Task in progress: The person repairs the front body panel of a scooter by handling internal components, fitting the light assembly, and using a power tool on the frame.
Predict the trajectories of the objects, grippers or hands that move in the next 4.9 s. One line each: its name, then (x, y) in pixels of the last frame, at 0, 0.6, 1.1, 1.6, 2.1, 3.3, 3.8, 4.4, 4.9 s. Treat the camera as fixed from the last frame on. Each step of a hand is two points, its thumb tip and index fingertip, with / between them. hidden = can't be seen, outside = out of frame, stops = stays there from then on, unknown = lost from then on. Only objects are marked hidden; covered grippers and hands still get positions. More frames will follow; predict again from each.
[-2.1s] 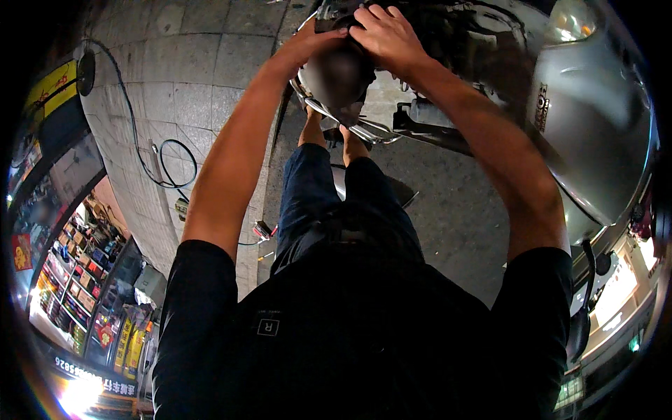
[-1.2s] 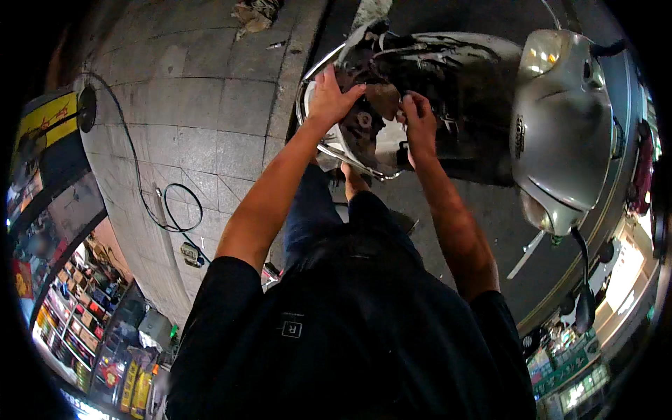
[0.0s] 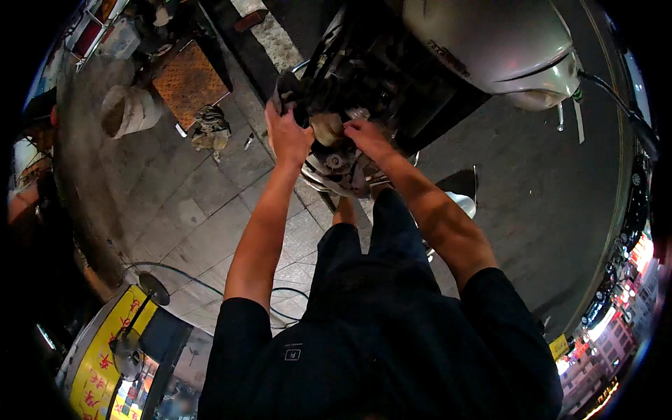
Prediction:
clear scooter headlight assembly: (323, 131) (327, 132) (324, 131) (318, 138) (298, 136) (289, 143) (295, 145) (310, 140) (317, 138)
left hand: (315, 122)/(294, 101) (308, 126)/(301, 97) (311, 120)/(320, 109) (304, 127)/(322, 114) (293, 134)/(267, 125) (273, 135)/(261, 133) (286, 128)/(261, 137) (308, 132)/(271, 135) (294, 127)/(270, 128)
right hand: (343, 129)/(344, 128) (349, 124)/(342, 120) (345, 124)/(344, 116) (338, 134)/(334, 127) (314, 135)/(318, 121) (307, 132)/(313, 137) (311, 134)/(320, 132) (331, 135)/(334, 131) (368, 173)/(369, 157)

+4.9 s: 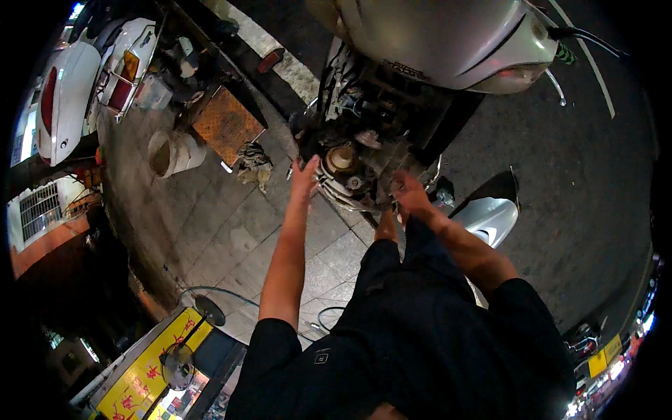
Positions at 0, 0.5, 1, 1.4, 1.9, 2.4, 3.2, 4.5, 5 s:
clear scooter headlight assembly: (338, 163) (334, 162) (362, 153) (380, 149) (392, 123) (392, 117) (388, 112) (414, 77) (415, 75)
left hand: (314, 156)/(297, 159) (299, 137)/(309, 135) (308, 128)/(311, 139) (322, 119)/(329, 125) (339, 79)/(353, 80) (329, 72)/(345, 75) (323, 61)/(346, 63) (353, 30)/(384, 26) (350, 29)/(379, 21)
right hand: (390, 189)/(390, 174) (371, 211)/(373, 175) (393, 195)/(402, 158) (434, 149)/(435, 139) (463, 140)/(447, 130) (464, 143)/(450, 126) (468, 128)/(456, 114) (486, 102)/(479, 74) (487, 100)/(478, 72)

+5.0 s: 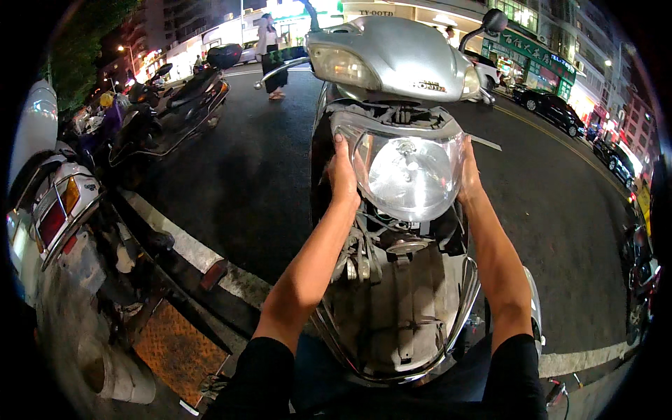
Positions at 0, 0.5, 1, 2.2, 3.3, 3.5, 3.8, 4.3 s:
clear scooter headlight assembly: (406, 168) (414, 167) (416, 156) (426, 158) (414, 184) (403, 188) (383, 175) (388, 160)
left hand: (338, 137)/(351, 140) (344, 137)/(362, 143) (349, 132)/(362, 137) (354, 130)/(373, 132) (346, 118)/(364, 114) (342, 119)/(358, 117) (345, 117)/(356, 119) (340, 115)/(361, 115)
right hand: (469, 135)/(445, 132) (473, 132)/(450, 129) (472, 125)/(448, 124) (474, 126)/(455, 129) (475, 120)/(483, 128) (445, 145)/(460, 132) (441, 151)/(456, 135) (432, 154)/(455, 137)

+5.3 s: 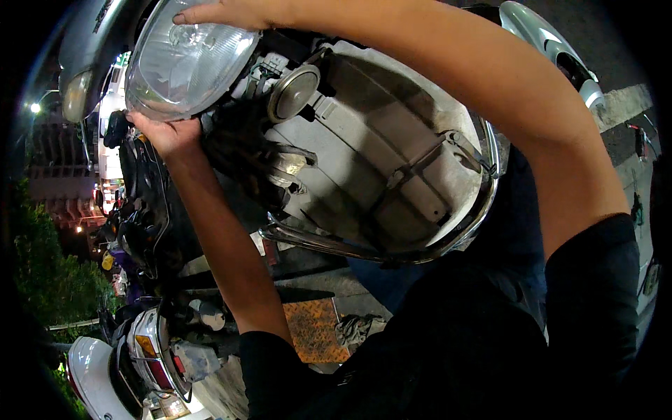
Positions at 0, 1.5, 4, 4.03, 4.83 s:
clear scooter headlight assembly: (191, 55) (210, 41) (114, 150) (107, 148) hidden
thin screwdriver: hidden hidden (410, 136) (409, 137) (452, 143)
left hand: (123, 113)/(146, 75) (169, 130)/(174, 113) (143, 222)/(133, 213) (139, 226)/(130, 217) (182, 213)/(178, 198)
right hand: (185, 15)/outside outside (418, 126)/(413, 117) (418, 128)/(412, 120) (463, 138)/(460, 132)

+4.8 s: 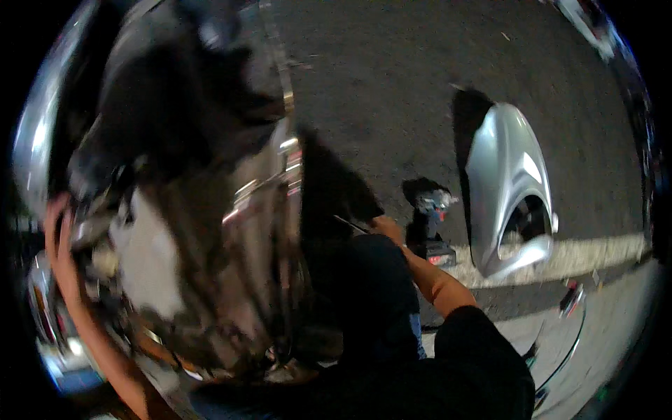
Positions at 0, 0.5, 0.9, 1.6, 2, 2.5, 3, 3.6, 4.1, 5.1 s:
small metal bolt: hidden hidden (216, 264) (239, 255) (147, 266) (142, 287) (140, 159) (128, 123) stops
left hand: (64, 229)/(65, 208) (138, 242)/(141, 233) (211, 265)/(216, 261) (240, 254)/(241, 253) (151, 269)/(153, 266) (142, 293)/(142, 278) (117, 179)/(105, 161) (107, 137)/(110, 139) (108, 132)/(111, 129) (109, 148)/(117, 134)
right hand: (371, 226)/(371, 219) outside (222, 109)/(227, 58) (231, 206)/(223, 177) (210, 212)/(197, 199) (172, 293)/(131, 288) (150, 160)/(133, 147) (136, 130)/(131, 109) (129, 124)/(135, 110) (129, 128)/(131, 104)

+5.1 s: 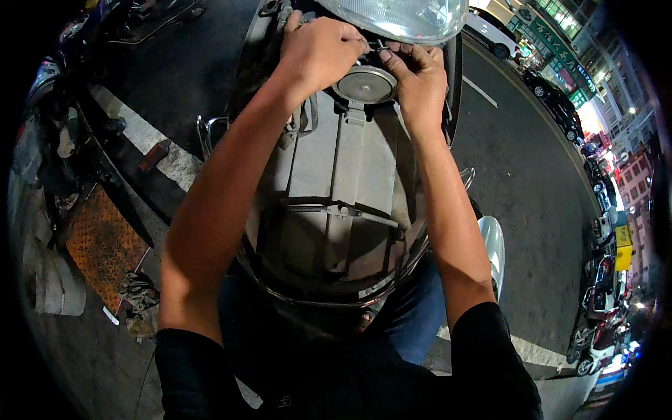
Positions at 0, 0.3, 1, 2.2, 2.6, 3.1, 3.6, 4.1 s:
left hand: (363, 44)/(356, 41) (356, 43)/(351, 41) (355, 55)/(364, 33) (366, 44)/(377, 47) (370, 44)/(381, 42) (366, 44)/(373, 37) (371, 44)/(378, 44) (379, 51)/(380, 38)
right hand: (385, 54)/(395, 47) (387, 52)/(395, 47) (398, 52)/(400, 47) (383, 61)/(403, 66) (386, 66)/(404, 71) (380, 62)/(396, 72) (387, 55)/(402, 64) (389, 54)/(401, 64)

